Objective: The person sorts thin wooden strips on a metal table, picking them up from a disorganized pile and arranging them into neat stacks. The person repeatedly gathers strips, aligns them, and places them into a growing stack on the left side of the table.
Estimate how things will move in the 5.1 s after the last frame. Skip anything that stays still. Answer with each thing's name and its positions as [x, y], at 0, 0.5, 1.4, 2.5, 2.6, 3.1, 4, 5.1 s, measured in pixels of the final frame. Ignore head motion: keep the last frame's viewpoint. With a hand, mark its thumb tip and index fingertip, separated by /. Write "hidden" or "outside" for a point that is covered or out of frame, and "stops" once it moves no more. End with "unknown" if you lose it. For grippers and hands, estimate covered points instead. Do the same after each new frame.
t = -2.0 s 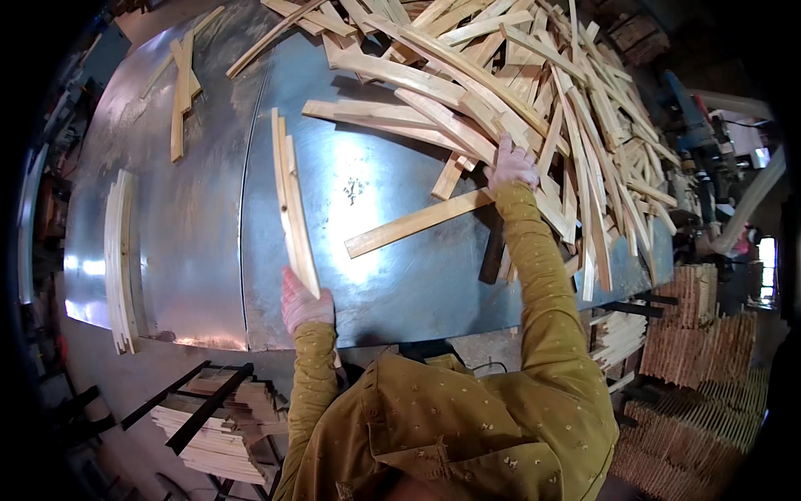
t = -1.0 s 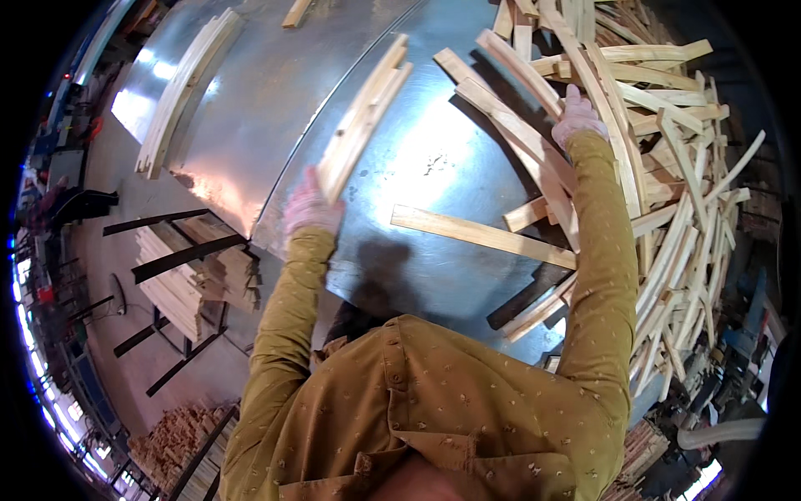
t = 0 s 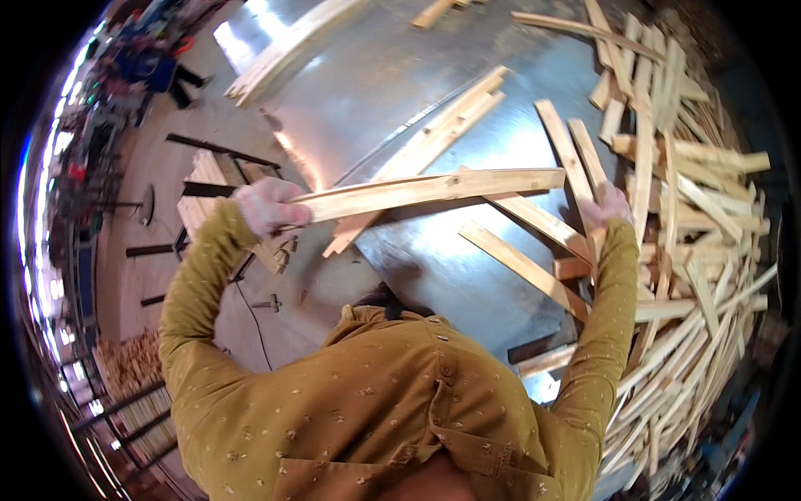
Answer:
wide curved wooden strip: [425, 190] [329, 115] [279, 44] hidden hidden hidden hidden hidden
curved pale wooden strip: [596, 175] [665, 74] [453, 37] [383, 109] [371, 112] [337, 152] [327, 131] [327, 131]
thin wooden strip: [569, 163] [569, 163] [432, 211] hidden hidden hidden hidden hidden
knotted wooden strip: [532, 215] [532, 215] [532, 215] [532, 215] [532, 215] [532, 215] [487, 182] [439, 150]
flat wooden strip: [523, 269] [523, 269] [523, 269] [523, 269] [523, 269] [523, 269] [523, 269] [466, 150]
left hand: [311, 217]/[301, 221] [322, 175]/[323, 176] [400, 51]/[409, 43] [349, 142]/[367, 148] [357, 144]/[371, 148] [321, 156]/[310, 109] [389, 214]/[378, 166] [427, 217]/[420, 192]
right hand: [584, 202]/[601, 186] [641, 112]/[663, 101] [397, 156]/[405, 156] [615, 127]/[624, 124] [589, 123]/[617, 123] [366, 181]/[377, 158] [500, 139]/[506, 157] [560, 195]/[607, 193]

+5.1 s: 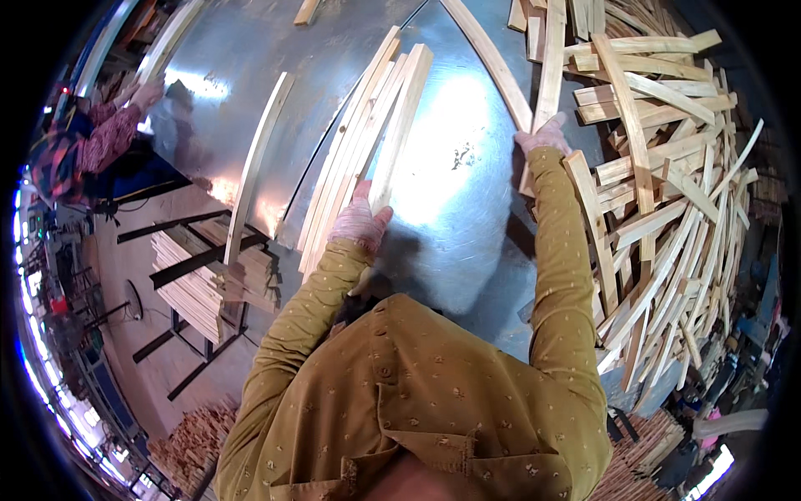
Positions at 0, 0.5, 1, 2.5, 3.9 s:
bundle of aligned wooden strips: [348, 150] [348, 150] [348, 150] [360, 124] [381, 158]
flat wooden strip: [400, 125] [386, 202] [429, 141] [389, 98] hidden
pair of wooden strips: [548, 81] [496, 193] [477, 168] [476, 149] [400, 145]
left hand: [387, 212]/[370, 188] [381, 202]/[416, 217] [412, 231]/[401, 208] [377, 169]/[347, 122] [352, 172]/[356, 170]
right hand: [517, 136]/[565, 117] [503, 234]/[472, 209] [446, 216]/[462, 201] [467, 199]/[449, 195] [372, 209]/[414, 170]

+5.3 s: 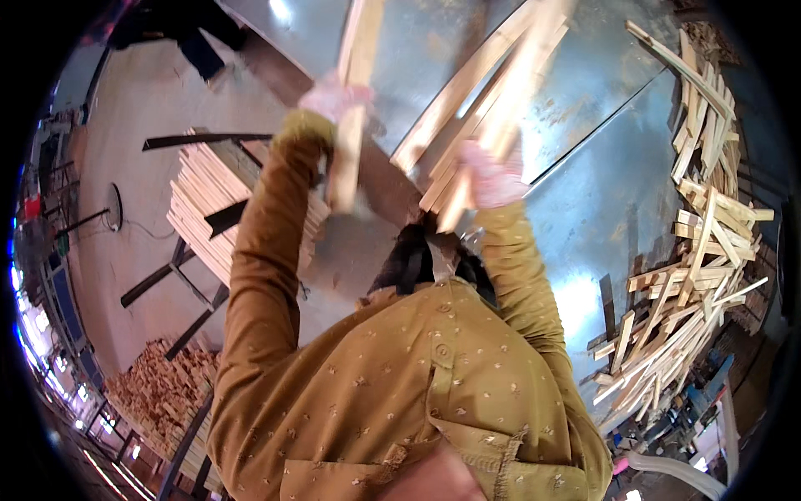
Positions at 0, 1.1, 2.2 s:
bundle of aligned wooden strips: [501, 106] [481, 100] [258, 161]
curved pale wooden strip: [354, 106] [380, 180] hidden
left hand: [369, 93]/[366, 79] [422, 139]/[427, 121] [218, 248]/[212, 255]
right hand: [465, 147]/[507, 114] [452, 164]/[489, 150] [502, 234]/[539, 220]

